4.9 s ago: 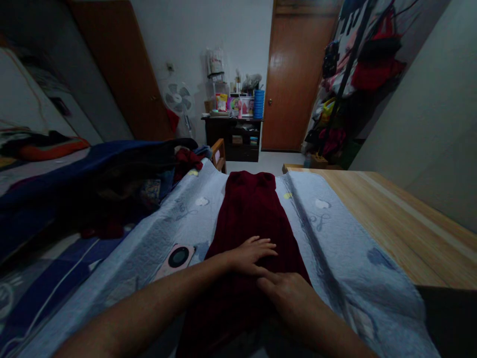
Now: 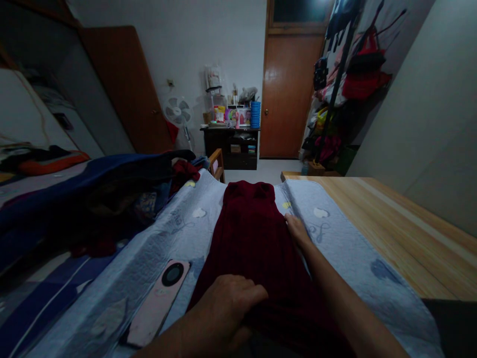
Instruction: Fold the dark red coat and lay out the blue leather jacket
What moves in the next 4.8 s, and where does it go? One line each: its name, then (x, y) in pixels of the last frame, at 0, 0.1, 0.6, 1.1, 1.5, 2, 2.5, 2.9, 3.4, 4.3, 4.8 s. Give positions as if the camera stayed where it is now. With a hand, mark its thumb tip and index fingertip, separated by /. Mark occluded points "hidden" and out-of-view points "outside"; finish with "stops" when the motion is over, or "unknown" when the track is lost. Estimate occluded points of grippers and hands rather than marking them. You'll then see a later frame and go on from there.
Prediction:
dark red coat: (252, 254) (253, 254) (253, 258) (253, 264) (254, 258) (253, 245) (253, 241) (251, 251) (250, 255) (246, 250) (253, 213)
left hand: (247, 330)/(264, 312) (248, 331)/(264, 314) (254, 351)/(262, 333) (253, 356)/(267, 333) (254, 329)/(268, 311) (252, 253)/(261, 241) (261, 294)/(267, 270) (256, 293)/(265, 252) (236, 291)/(246, 278) (264, 250)/(270, 232) unknown
right hand: (284, 215)/(277, 218) (290, 220)/(287, 217) (302, 226)/(298, 218) (302, 226)/(297, 218) (283, 226)/(285, 219) (284, 213)/(275, 214) (284, 327)/(270, 256) (263, 301)/(256, 271) (266, 283)/(255, 271) (263, 298)/(259, 290) (264, 203)/(257, 199)

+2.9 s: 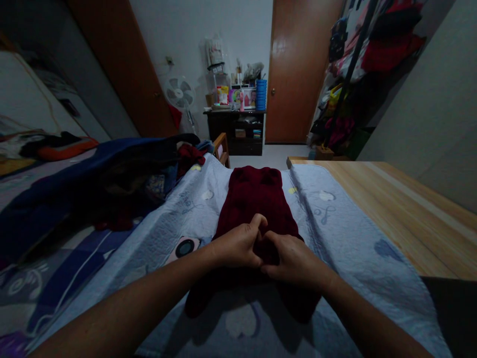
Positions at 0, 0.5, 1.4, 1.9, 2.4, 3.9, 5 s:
dark red coat: (256, 229) (254, 232) (251, 229) (257, 194) (259, 184) (257, 189) (257, 189)
left hand: (260, 264)/(269, 230) (242, 262)/(251, 252) (268, 230)/(274, 214) unknown
right hand: (266, 272)/(261, 247) (270, 257)/(259, 246) (266, 269)/(263, 262) (269, 184)/(262, 180) (261, 154)/(258, 150) (274, 174)/(274, 173) (274, 169)/(284, 163)

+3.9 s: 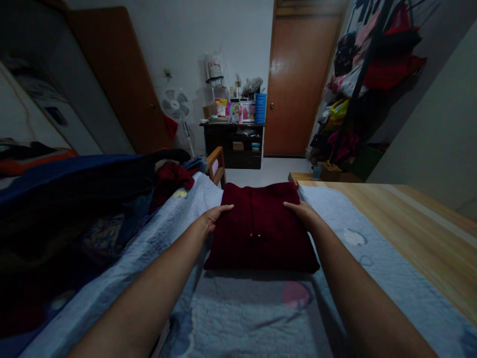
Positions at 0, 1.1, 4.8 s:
dark red coat: (261, 227) (260, 224) (270, 306)
left hand: (235, 210)/(239, 212) (238, 199)/(226, 189) (220, 271)/(220, 241)
right hand: (283, 205)/(282, 203) (282, 198)/(294, 189) (320, 277)/(304, 271)

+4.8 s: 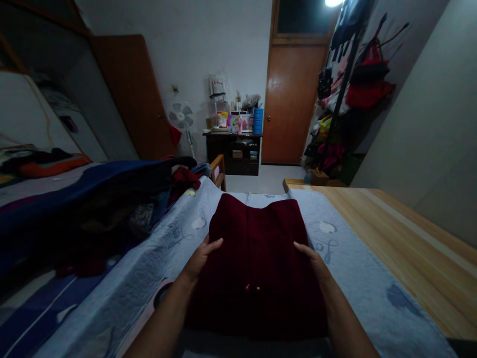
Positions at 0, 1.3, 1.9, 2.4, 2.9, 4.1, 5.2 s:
dark red coat: (257, 264) (258, 278) (259, 278) (256, 274) (259, 274) (255, 271) (254, 274)
left hand: (224, 239)/(223, 224) (220, 247)/(214, 240) (234, 234)/(230, 228) (227, 229)/(216, 221) (268, 270)/(263, 248) (255, 250)/(250, 232) (252, 247)/(247, 230)
right hand: (292, 245)/(282, 244) (292, 251)/(295, 243) (283, 235)/(282, 231) (283, 234)/(290, 226) (276, 223)/(277, 221) (259, 242)/(261, 229) (260, 243)/(264, 230)

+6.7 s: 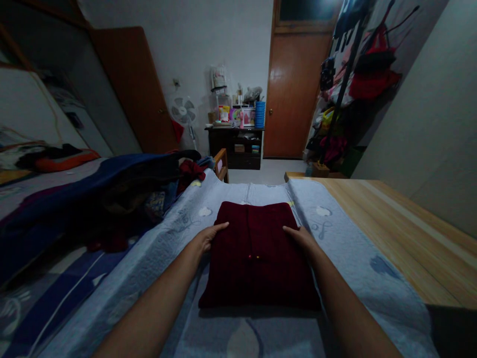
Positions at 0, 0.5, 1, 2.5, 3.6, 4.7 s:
dark red coat: (258, 254) (259, 253) (261, 234) (263, 257) (261, 271) (260, 270)
left hand: (232, 226)/(234, 230) (231, 229)/(237, 230) (231, 215)/(237, 211) (219, 262)/(223, 253) (221, 316)/(214, 284) (236, 252)/(220, 229)

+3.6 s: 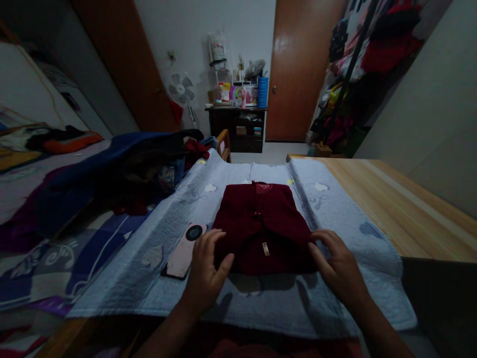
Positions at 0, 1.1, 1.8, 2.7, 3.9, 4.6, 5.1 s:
dark red coat: (262, 227) (261, 230) (262, 232) (262, 233) (260, 236) stops
left hand: (230, 257)/(224, 236) (241, 217)/(225, 199) (228, 228)/(225, 217) (262, 242)/(263, 219) unknown
right hand: (309, 245)/(306, 239) (290, 229)/(289, 221) (297, 224)/(301, 222) (299, 231)/(298, 220) (266, 221)/(266, 205) (266, 206)/(270, 192) unknown

